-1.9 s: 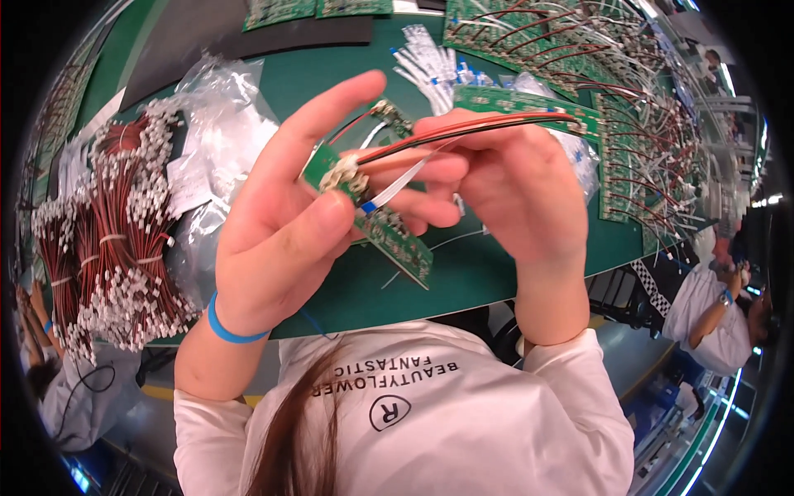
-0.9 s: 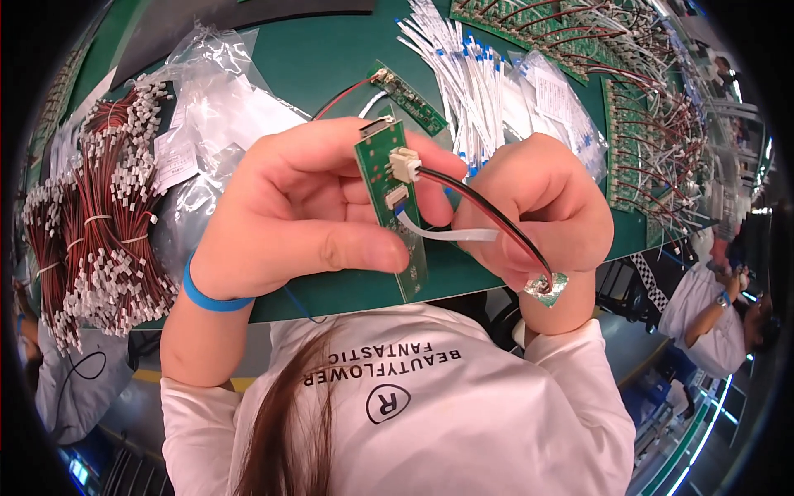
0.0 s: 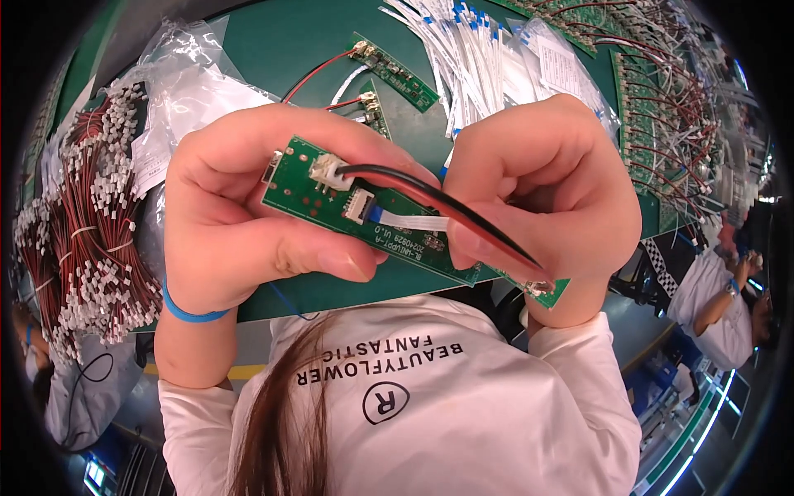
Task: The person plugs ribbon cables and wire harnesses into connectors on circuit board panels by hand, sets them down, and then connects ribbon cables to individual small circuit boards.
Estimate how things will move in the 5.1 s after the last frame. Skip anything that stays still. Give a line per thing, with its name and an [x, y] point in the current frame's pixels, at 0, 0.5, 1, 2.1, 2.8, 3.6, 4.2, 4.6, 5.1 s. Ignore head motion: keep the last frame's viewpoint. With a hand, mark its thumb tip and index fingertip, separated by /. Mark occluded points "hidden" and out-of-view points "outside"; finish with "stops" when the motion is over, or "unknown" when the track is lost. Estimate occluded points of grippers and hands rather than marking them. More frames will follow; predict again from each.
pair of green circuit boards joined by ribbon and red-black wires: [403, 217] [382, 143] [321, 66] [281, 56] [244, 94] [243, 99] [262, 100] [240, 98] [127, 96]
pair of green circuit boards joined by ribbon and red-black wires: [367, 109] [367, 109] [367, 109] [367, 109] [367, 109] [367, 109] [367, 109] [367, 109] [316, 153]
left hand: [369, 329]/[371, 160] [326, 218]/[333, 71] [167, 134]/[205, 19] [106, 130]/[131, 52] [95, 145]/[95, 85] [125, 111]/[198, 48] [209, 88]/[217, 42] [165, 79]/[176, 19] unknown
right hand: [470, 232]/[474, 249] [525, 147]/[501, 156] [521, 34]/[463, 57] [434, 179]/outside [427, 148]/[411, 100] [384, 93]/[395, 67] [385, 97]/[409, 72] [388, 92]/[405, 21] [381, 137]/[415, 127]

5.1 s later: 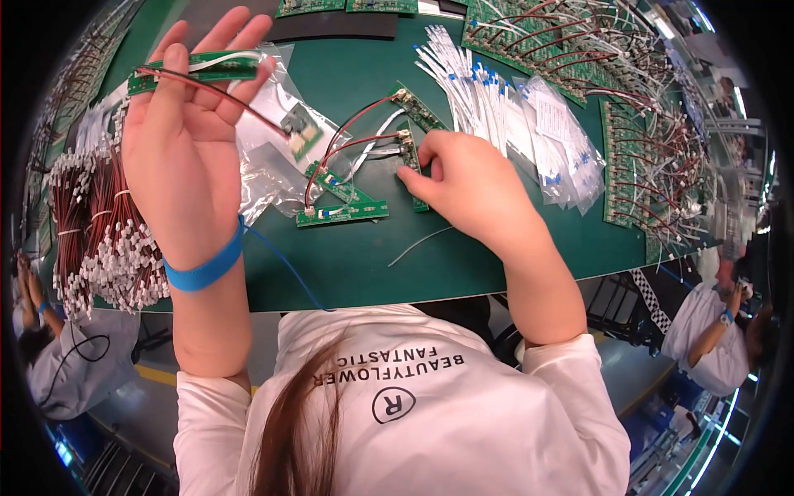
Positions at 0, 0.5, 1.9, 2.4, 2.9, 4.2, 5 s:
pair of green circuit boards joined by ribbon and red-black wires: [223, 84] [300, 32] [370, 63] stops
pair of green circuit boards joined by ribbon and red-black wires: [360, 171] [421, 107] [450, 162] [430, 149] [442, 169] [441, 176] [383, 178]
left hand: [175, 50]/[201, 26] [286, 13]/[287, 5] [389, 225]/[424, 86] [387, 149]/[382, 66] [395, 165]/[402, 102] [405, 172]/[408, 100] [411, 167]/[425, 92]
right hand: [409, 166]/[435, 162] [482, 101]/[493, 98] [446, 144]/[436, 156] [427, 171]/[396, 118] [422, 190]/[426, 139] [435, 185]/[441, 161] [460, 210]/[482, 174]

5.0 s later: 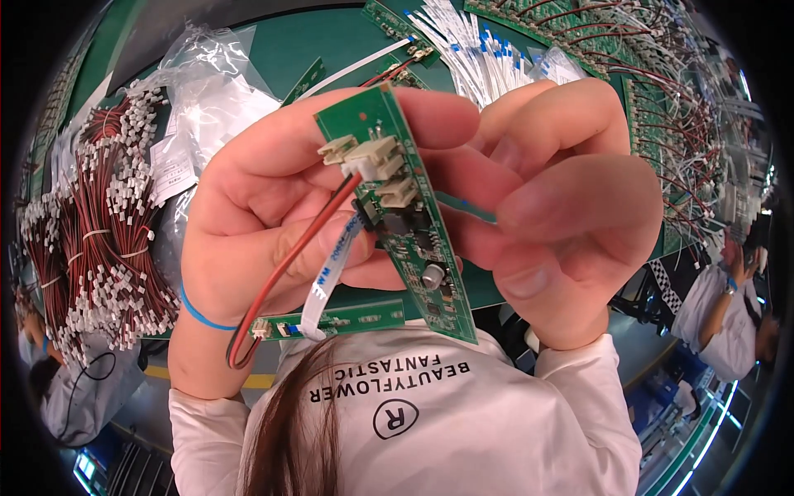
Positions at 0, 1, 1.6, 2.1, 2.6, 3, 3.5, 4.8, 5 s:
pair of green circuit boards joined by ribbon and red-black wires: [360, 242] [321, 165] [463, 150] [473, 138] [461, 138] [436, 138] [448, 135] [428, 142] [428, 140]
left hand: [402, 230]/[422, 75] [302, 92]/[332, 28] [296, 114]/[372, 118] [369, 177]/[368, 111] [361, 166]/[370, 123] [352, 164]/[360, 120] [347, 160]/[363, 116] [339, 164]/[356, 130] [335, 162]/[357, 124]
right hand: [482, 285]/[516, 221] [524, 110]/[407, 85] [491, 148]/[462, 105] [482, 169]/[500, 136] [454, 177]/[482, 138] [443, 175]/[456, 145] [446, 165]/[462, 140] [430, 179]/[450, 151] [435, 175]/[451, 145]

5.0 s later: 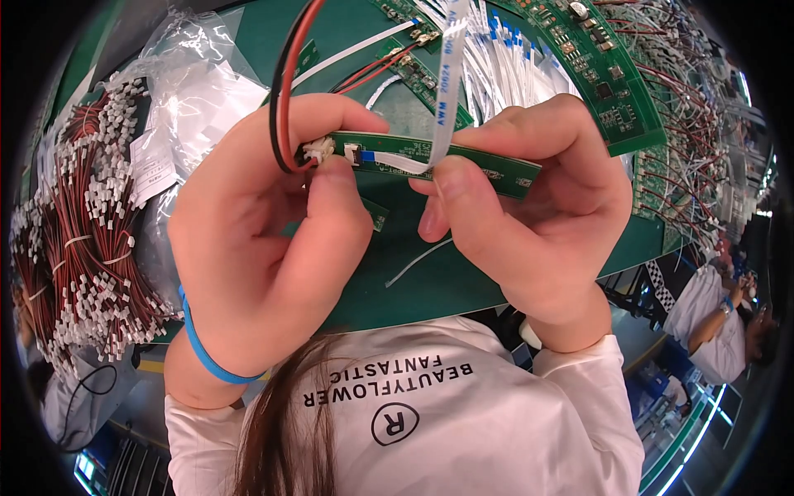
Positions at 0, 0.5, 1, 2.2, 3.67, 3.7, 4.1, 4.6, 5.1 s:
pair of green circuit boards joined by ribbon and red-black wires: [443, 136] [482, 149] [454, 134] [180, 105] [267, 173] [268, 172] [281, 169] [267, 180] [166, 178]
pair of green circuit boards joined by ribbon and red-black wires: [395, 82] [395, 82] [395, 82] [394, 152] [431, 173] [430, 176] [447, 175] [443, 192] [129, 137]
left hand: [329, 161]/[356, 114] [342, 176]/[372, 122] [336, 142]/[364, 103] [82, 84]/[123, 64] [345, 208]/[353, 84] [343, 210]/[353, 86] [373, 227]/[360, 85] [370, 222]/[348, 104] unknown
right hand: [448, 178]/[471, 145] [470, 178]/[510, 150] [459, 157]/[482, 129] [406, 280]/[430, 201] [400, 264]/[392, 147] [399, 268]/[390, 148] [391, 268]/[421, 230] [387, 287]/[403, 224] [510, 271]/[480, 280]

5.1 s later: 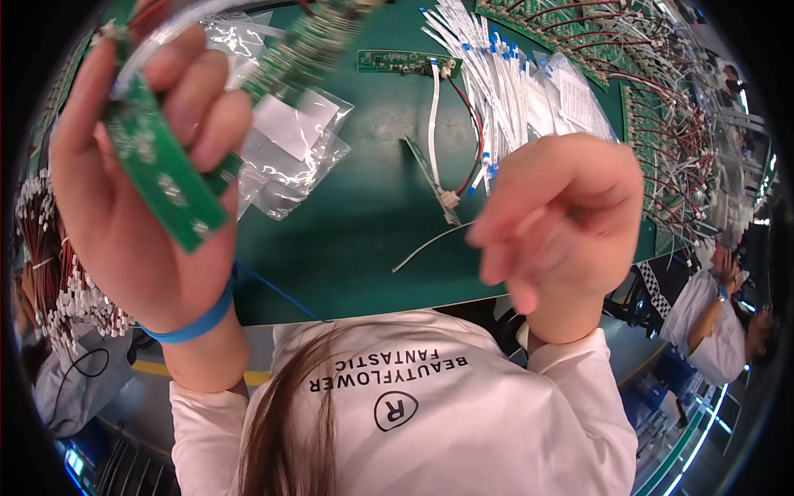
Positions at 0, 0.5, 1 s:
pair of green circuit boards joined by ribbon and red-black wires: [434, 124] [457, 127] [441, 96]
pair of green circuit boards joined by ribbon and red-black wires: [236, 130] [219, 86] [232, 78]
pair of green circuit boards joined by ribbon and red-black wires: [192, 99] [229, 76] [255, 68]
left hand: [108, 61]/outside [99, 70]/[180, 12] [170, 30]/outside
right hand: [508, 216]/[485, 232] [457, 122]/[485, 106] [464, 126]/[475, 118]

